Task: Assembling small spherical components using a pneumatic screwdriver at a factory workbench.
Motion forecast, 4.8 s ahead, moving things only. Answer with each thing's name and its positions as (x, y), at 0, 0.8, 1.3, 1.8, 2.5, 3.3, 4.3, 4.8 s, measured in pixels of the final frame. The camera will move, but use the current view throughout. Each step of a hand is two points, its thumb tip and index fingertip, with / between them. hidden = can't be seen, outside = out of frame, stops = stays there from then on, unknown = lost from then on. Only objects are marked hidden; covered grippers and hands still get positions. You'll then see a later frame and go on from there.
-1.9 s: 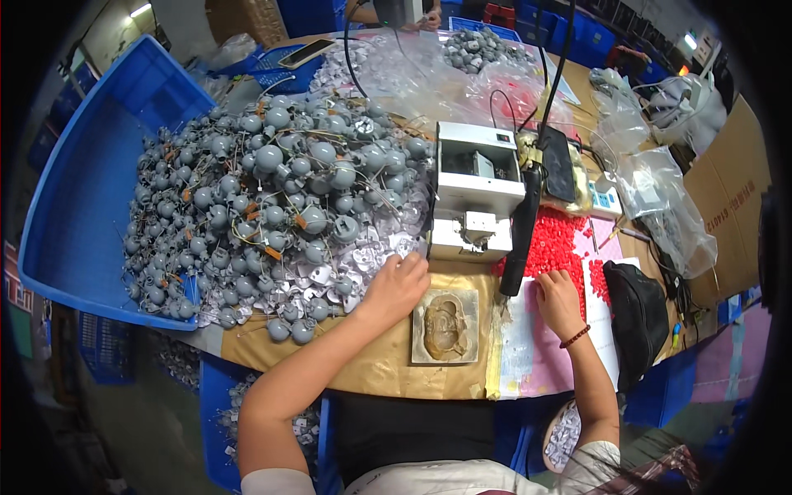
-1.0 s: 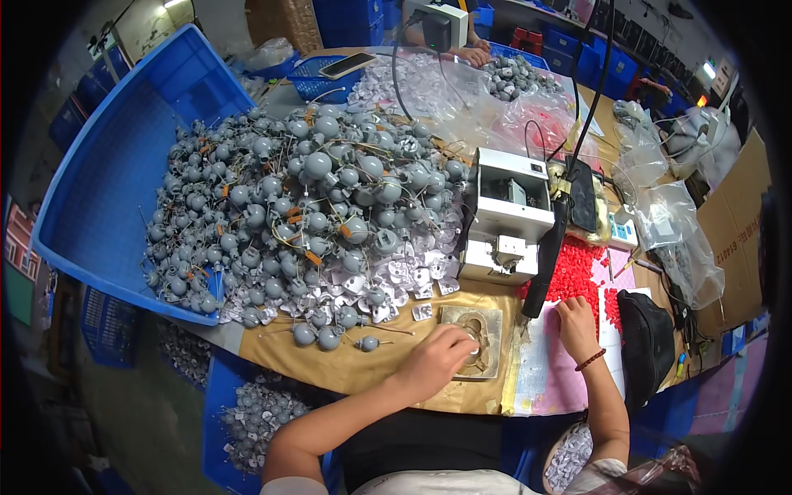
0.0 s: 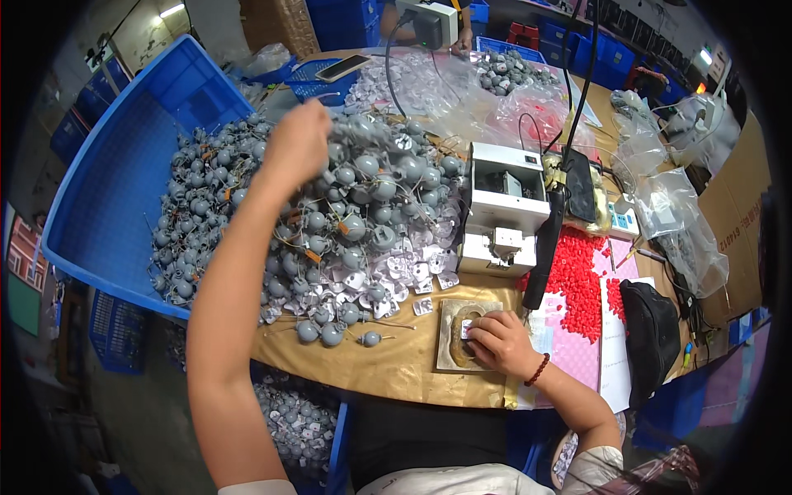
gray wired ball component: hidden (341, 56) hidden hidden (408, 291) (442, 283) (444, 322) (436, 299)
left hand: (329, 124)/(322, 124) (336, 45)/(333, 41) (373, 107)/(373, 97) (432, 273)/(441, 247) (396, 270)/(410, 245) (419, 275)/(419, 266) (418, 314)/(424, 306) (414, 341)/(410, 330)
right hand: (475, 345)/(472, 335) (486, 335)/(484, 318) (490, 335)/(485, 325) (453, 303)/(450, 264) (443, 299)/(435, 282) (487, 300)/(482, 285) (463, 294)/(458, 287) (457, 256)/(454, 252)

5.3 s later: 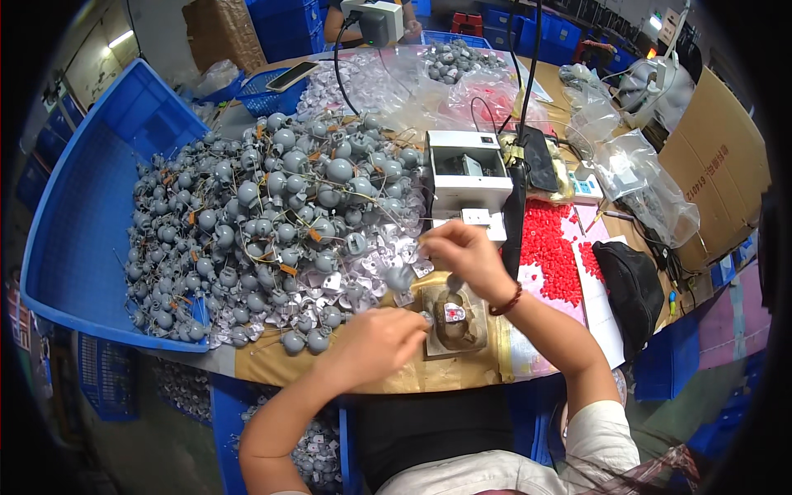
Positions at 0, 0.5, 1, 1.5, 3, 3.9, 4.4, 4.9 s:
black powered screwdriver: (514, 217) (514, 217) (514, 217) (514, 217) (514, 217) (515, 217) (543, 150) (513, 205)
gray wired ball component: (424, 316) (452, 369) (444, 356) (443, 353) (463, 304) (459, 311) stops
left hand: (412, 327)/(411, 318) (471, 378)/(450, 322) (451, 361)/(446, 341) (445, 352)/(443, 333) (444, 336)/(451, 321) (454, 321)/(454, 303) stops
right hand: (427, 247)/(424, 244) (477, 331)/(466, 317) (467, 333)/(453, 314) (470, 337)/(461, 323) (464, 312)/(466, 305) (513, 230)/(528, 206) (498, 173)/(517, 137) (472, 245)/(484, 199)

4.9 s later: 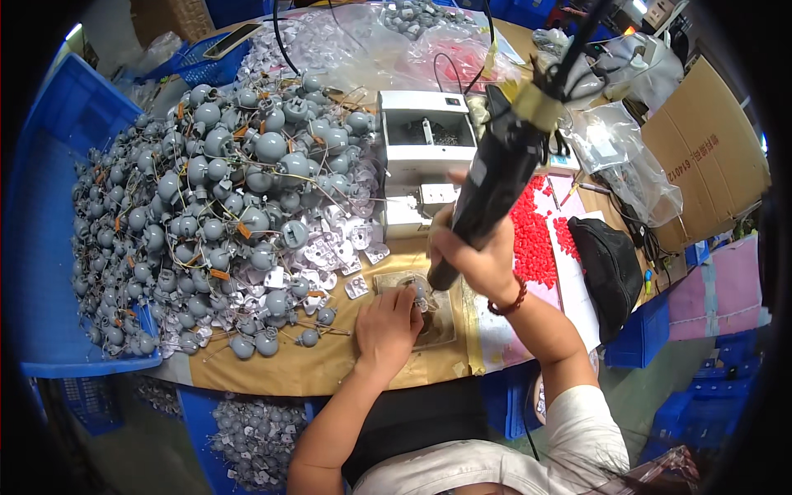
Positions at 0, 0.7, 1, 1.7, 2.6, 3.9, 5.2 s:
black powered screwdriver: (491, 192) (496, 237) (499, 239) (506, 250) (501, 258) (504, 257) (552, 128)
right hand: (433, 233)/(449, 175) (424, 277)/(435, 232) (424, 279)/(441, 211) (434, 283)/(454, 211) (429, 292)/(446, 224) (430, 296)/(443, 227) (479, 137)/(501, 99)

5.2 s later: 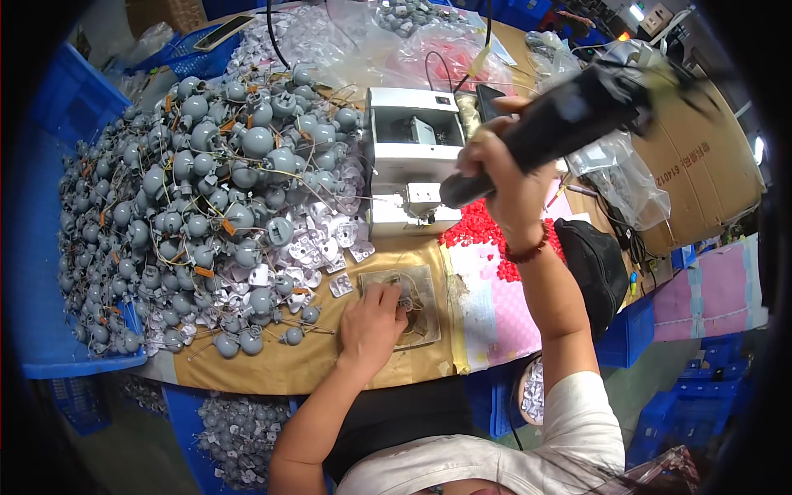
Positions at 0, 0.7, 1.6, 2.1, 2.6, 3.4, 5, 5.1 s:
black powered screwdriver: (544, 130) (482, 227) (475, 296) (494, 226) (473, 190) stops
right hand: (471, 136)/(495, 99) (410, 269)/(417, 206) (404, 317)/(410, 286) (432, 265)/(443, 237) (416, 283)/(418, 267) (401, 259)/(399, 262) (430, 308)/(434, 298) (424, 308)/(428, 299)

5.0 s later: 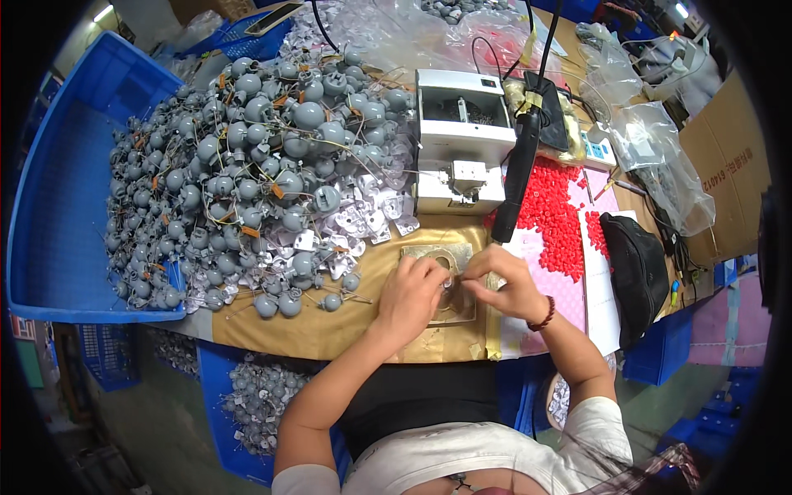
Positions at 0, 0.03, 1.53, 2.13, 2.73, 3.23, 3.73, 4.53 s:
gray wired ball component: (447, 282) (448, 282) (417, 325) (432, 325) (426, 323) (481, 272) (488, 258) (445, 265)
left hand: (442, 296)/(445, 280) (442, 294)/(444, 277) (431, 324)/(425, 304) (442, 329)/(433, 307) (436, 327)/(427, 306) (431, 312)/(438, 281) (424, 305)/(438, 279) (437, 290)/(437, 270)
right hand: (469, 287)/(473, 277) (463, 287)/(467, 278) (459, 300)/(447, 287) (457, 297)/(441, 280) (454, 303)/(441, 283) (489, 286)/(476, 263) (484, 269)/(489, 255) (448, 276)/(449, 241)

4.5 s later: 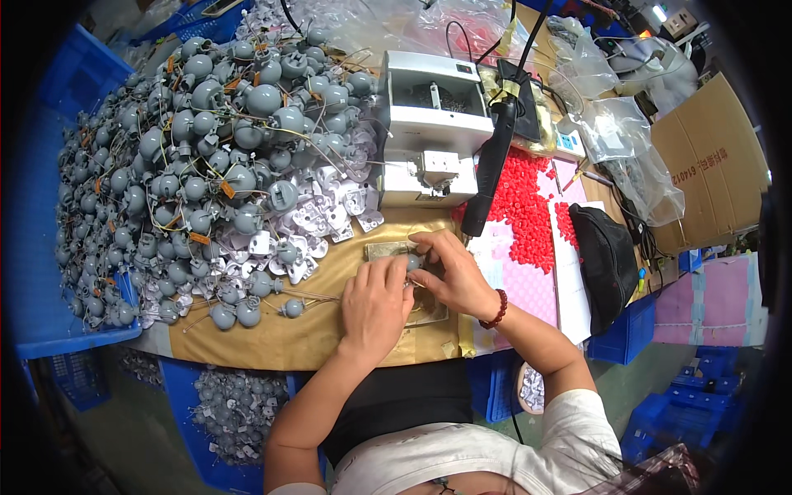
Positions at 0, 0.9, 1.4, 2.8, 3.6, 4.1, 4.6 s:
black powered screwdriver: (491, 167) (548, 87) (500, 163) (504, 213) (488, 164) stops
gray wired ball component: (412, 262) (413, 276) (412, 270) (407, 264) (412, 275) (396, 308) hidden
left hand: (404, 290)/(404, 269) (406, 286)/(403, 266) (405, 285)/(401, 265) (406, 282)/(397, 264) (406, 290)/(403, 271) (384, 333)/(382, 310) (300, 369)/(301, 353)
right hand: (415, 274)/(415, 236) (462, 105)/(494, 74) (426, 214)/(455, 159) (426, 246)/(441, 213) (406, 235)/(400, 239) (401, 255)/(388, 265) (515, 220)/(512, 209)

